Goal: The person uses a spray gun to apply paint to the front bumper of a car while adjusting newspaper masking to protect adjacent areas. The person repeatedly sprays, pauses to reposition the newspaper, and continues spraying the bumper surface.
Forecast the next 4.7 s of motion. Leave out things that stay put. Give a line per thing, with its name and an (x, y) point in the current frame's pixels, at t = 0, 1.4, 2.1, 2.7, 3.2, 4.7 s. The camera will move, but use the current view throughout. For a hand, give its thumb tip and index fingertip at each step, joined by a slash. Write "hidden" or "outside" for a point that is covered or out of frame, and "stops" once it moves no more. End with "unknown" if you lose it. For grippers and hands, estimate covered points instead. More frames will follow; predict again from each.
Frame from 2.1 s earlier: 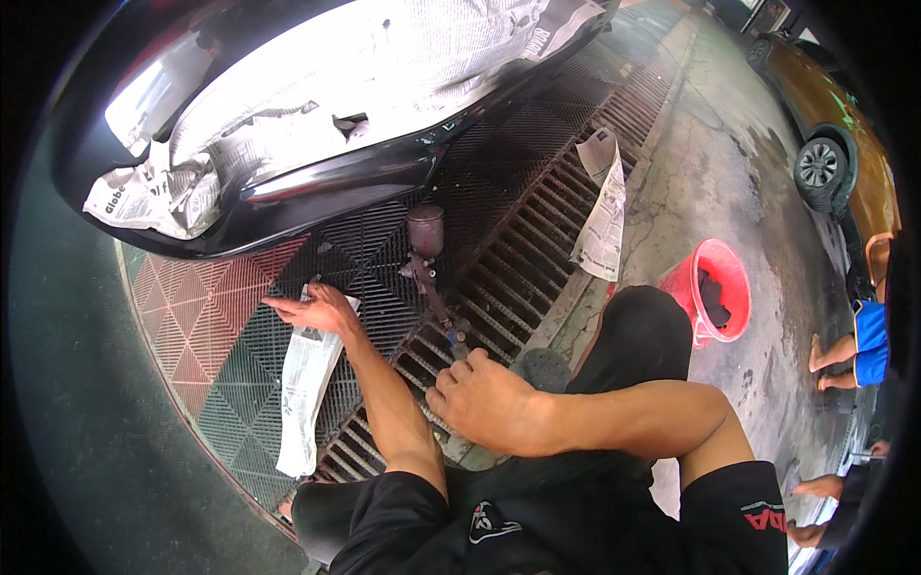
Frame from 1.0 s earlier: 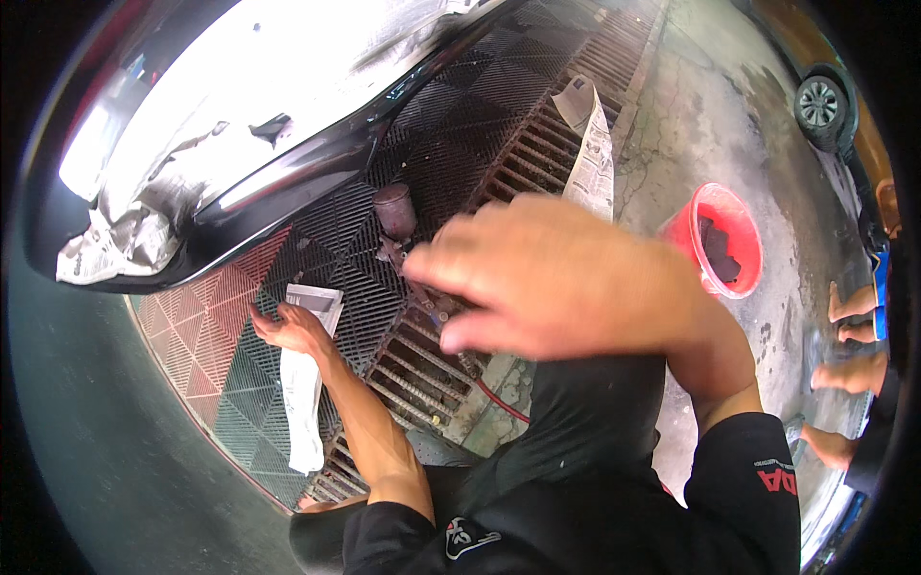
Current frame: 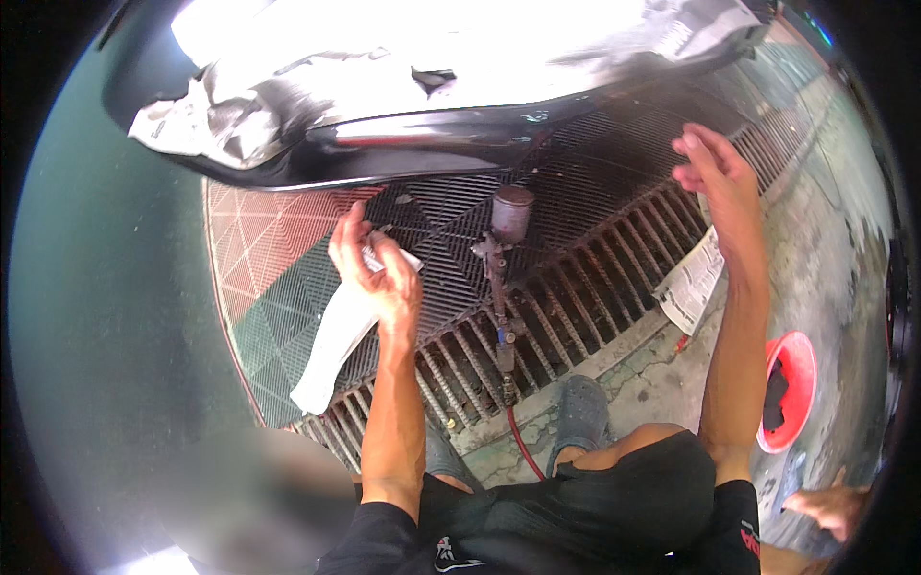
newspaper sheet with blue banner: (540, 29) (540, 29) (540, 29) (515, 21) (508, 30) (499, 71)
left hand: (373, 238)/(358, 205) (285, 161)/(271, 130) outside outside outside (589, 66)/(648, 56)
right hand: (693, 137)/(686, 129) (607, 32)/(605, 17) (696, 38)/(711, 33) (700, 63)/(695, 65) (683, 91)/(691, 85) (655, 88)/(667, 77)

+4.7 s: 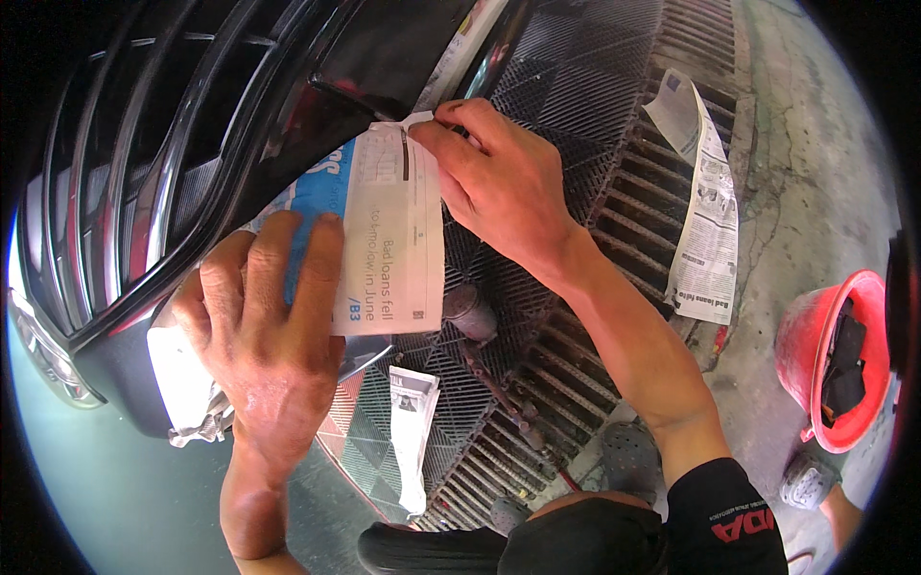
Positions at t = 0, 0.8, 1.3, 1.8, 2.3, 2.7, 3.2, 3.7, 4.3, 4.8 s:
newspaper sheet with blue banner: (338, 237) (329, 263) (333, 312) (333, 359) (329, 400) stops
strip of masking tape: hidden hidden hidden (350, 189) (350, 189) (350, 189) (329, 195) (326, 186) (329, 178) (328, 175)
left hand: (303, 297)/(321, 223) (342, 320)/(335, 256) (351, 365)/(349, 325) (356, 423)/(354, 406) (365, 470)/(367, 467) (370, 476)/(373, 473) (376, 478)/(372, 470) (383, 474)/(376, 467) stops
right hand: (431, 158)/(424, 135) (436, 193)/(431, 165) (469, 227)/(461, 195) (403, 159)/(387, 133) (388, 141)/(378, 131) (387, 136)/(402, 135) (388, 144)/(409, 143) (389, 160)/(406, 152) (394, 187)/(410, 181) (395, 210)/(407, 203)

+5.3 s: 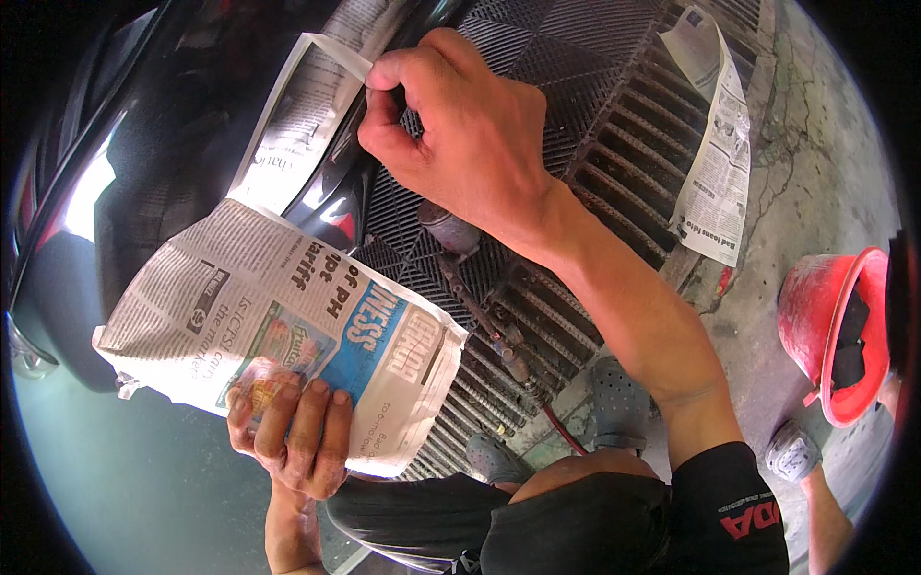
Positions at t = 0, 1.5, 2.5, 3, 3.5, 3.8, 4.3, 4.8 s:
newspaper sheet with blue banner: (285, 331) (276, 327) (263, 325) (255, 335) (249, 360) (249, 375) (256, 397) (233, 445)
strip of masking tape: (299, 46) (327, 152) (335, 233) (332, 286) (333, 317) (319, 321) (321, 351) (310, 378)
left hand: (353, 416)/(341, 400) (359, 411)/(349, 397) (357, 403)/(352, 392) (359, 412)/(360, 390) (355, 445)/(354, 421) (357, 469)/(348, 446) (350, 489)/(333, 481) (306, 500)/(267, 491)
right hand: (376, 105)/(384, 85) (395, 238)/(392, 227) (400, 338)/(397, 335) (385, 399)/(383, 392) (384, 448)/(377, 439) (377, 470)/(369, 465) (382, 512)/(343, 500) (298, 415)/(258, 345)

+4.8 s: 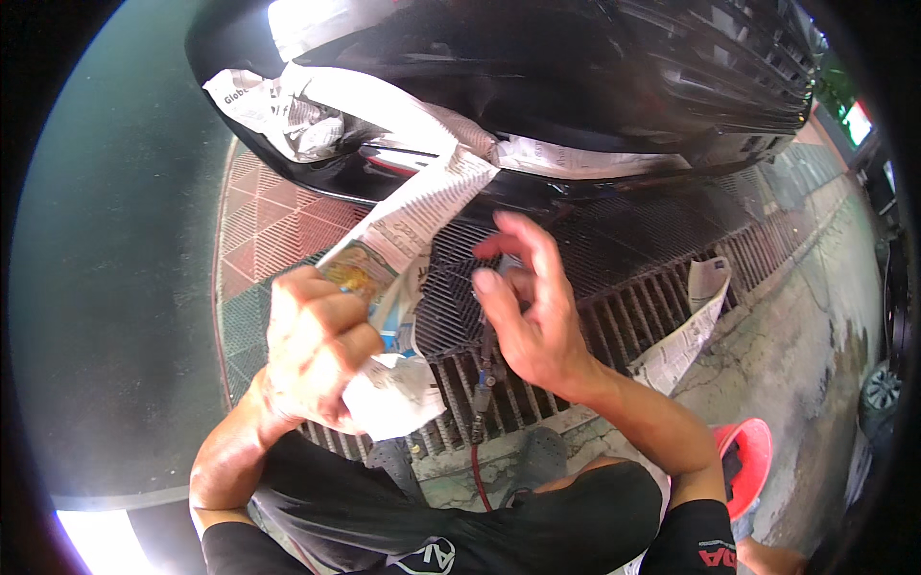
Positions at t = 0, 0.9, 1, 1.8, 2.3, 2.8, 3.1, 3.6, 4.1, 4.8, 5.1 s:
newspaper sheet with blue banner: (381, 259) (295, 213) (290, 201) (337, 173) (293, 85) (338, 94) (434, 103) (539, 128) (550, 98) (575, 102) (576, 96)
crumpled newspaper with Globe print: (273, 115) (273, 115) (273, 115) (273, 115) (273, 115) (273, 115) (273, 115) (245, 101) (227, 113) (248, 95) (240, 89)
left hand: (398, 375)/(380, 334) (222, 214)/(210, 172) (224, 208)/(211, 165) (224, 134)/(254, 108) (224, 111)/(249, 92) (269, 131)/(301, 108) (203, 136)/(281, 100) (321, 100)/(330, 53) (300, 103)/(299, 79) (302, 123)/(303, 82) (293, 114)/(298, 73)
right hand: (479, 291)/(505, 222) (398, 224)/(448, 163) (406, 221)/(457, 164) (440, 123)/(473, 100) (364, 171)/(382, 100) (366, 147)/(353, 116) (465, 150)/(474, 111) (498, 175)/(563, 116) (567, 131)/(576, 84) (576, 140)/(597, 98) (582, 134)/(591, 100)

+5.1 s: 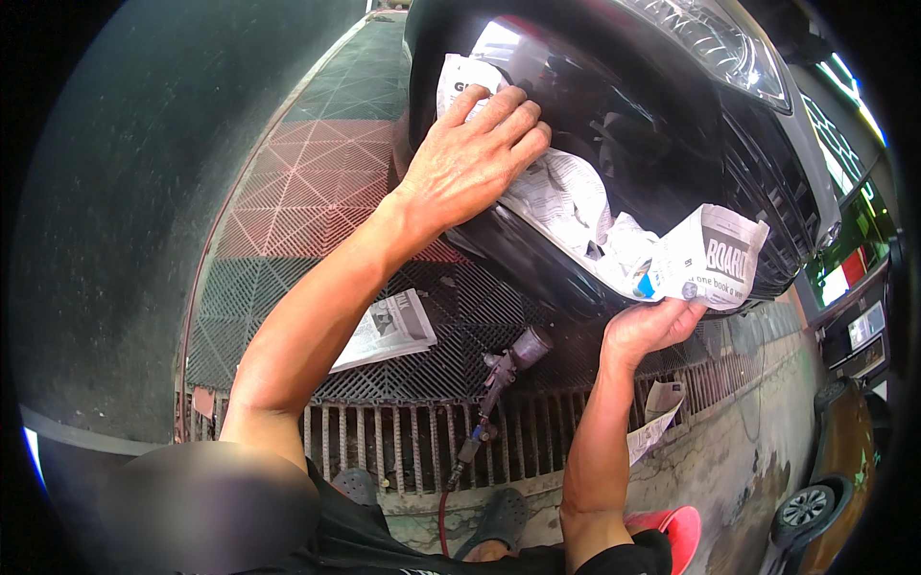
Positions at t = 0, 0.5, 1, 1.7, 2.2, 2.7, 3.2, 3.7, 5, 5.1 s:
newspaper sheet with blue banner: (688, 259) (687, 263) (690, 266) (693, 263) (694, 258) (690, 280) (713, 267) (655, 268) (692, 242) (689, 243)
crumpled newspaper with Globe print: (469, 86) (480, 119) (483, 122) (476, 135) (472, 128) (505, 126) stops
left hand: (508, 148)/(544, 125) (447, 68)/(443, 45) (452, 70)/(440, 52) (418, 124)/(412, 107) (422, 120)/(406, 69) (466, 161)/(470, 116) (544, 232)/(563, 214) (631, 294)/(659, 245) (736, 207)/(733, 194) (726, 203)/(726, 194)
right hand: (685, 283)/(692, 263) (688, 286)/(690, 268) (695, 287)/(700, 265) (696, 286)/(704, 262) (692, 284)/(702, 260) (681, 292)/(703, 285) (701, 275)/(704, 273) (685, 261)/(721, 230) (759, 296)/(722, 246) (767, 295)/(734, 240)

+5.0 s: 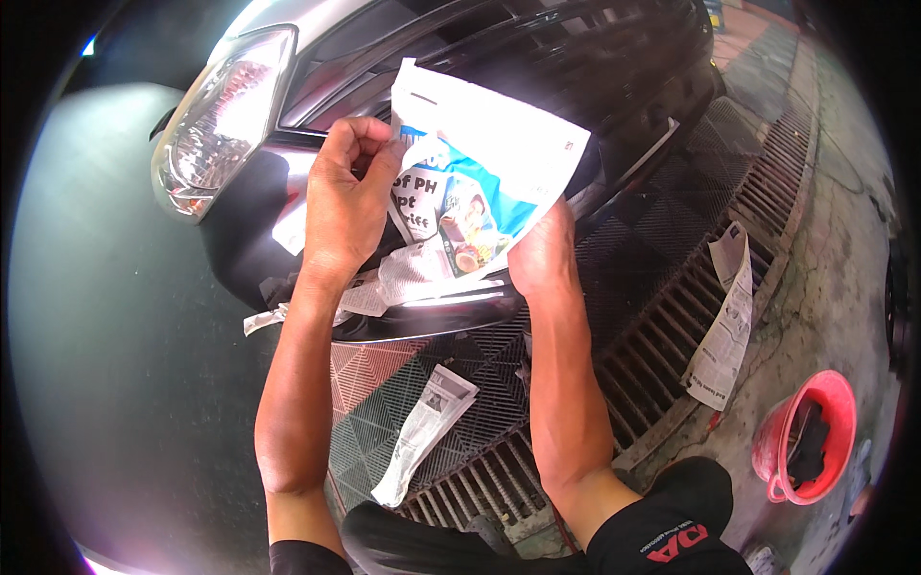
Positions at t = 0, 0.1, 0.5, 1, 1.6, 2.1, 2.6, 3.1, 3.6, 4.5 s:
newspaper sheet with blue banner: (472, 180) (466, 188) (334, 162) (344, 119) (384, 230) (375, 279) stops
left hand: (400, 143)/(391, 136) (398, 151)/(396, 139) (370, 166)/(358, 137) (344, 116)/(360, 102) (283, 76)/(308, 76) (307, 425)/(306, 377) (463, 509)/(461, 477) (453, 515)/(451, 482) (451, 505)/(452, 480) (472, 480)/(476, 459)
right hand: (551, 144)/(494, 144) (539, 140)/(464, 143) (373, 197)/(401, 145) (354, 158)/(409, 130) (382, 152)/(388, 150) (573, 144)/(548, 119) (667, 259)/(694, 200) (428, 364)/(414, 326) (340, 448)/(331, 444) (370, 444)/(378, 398)

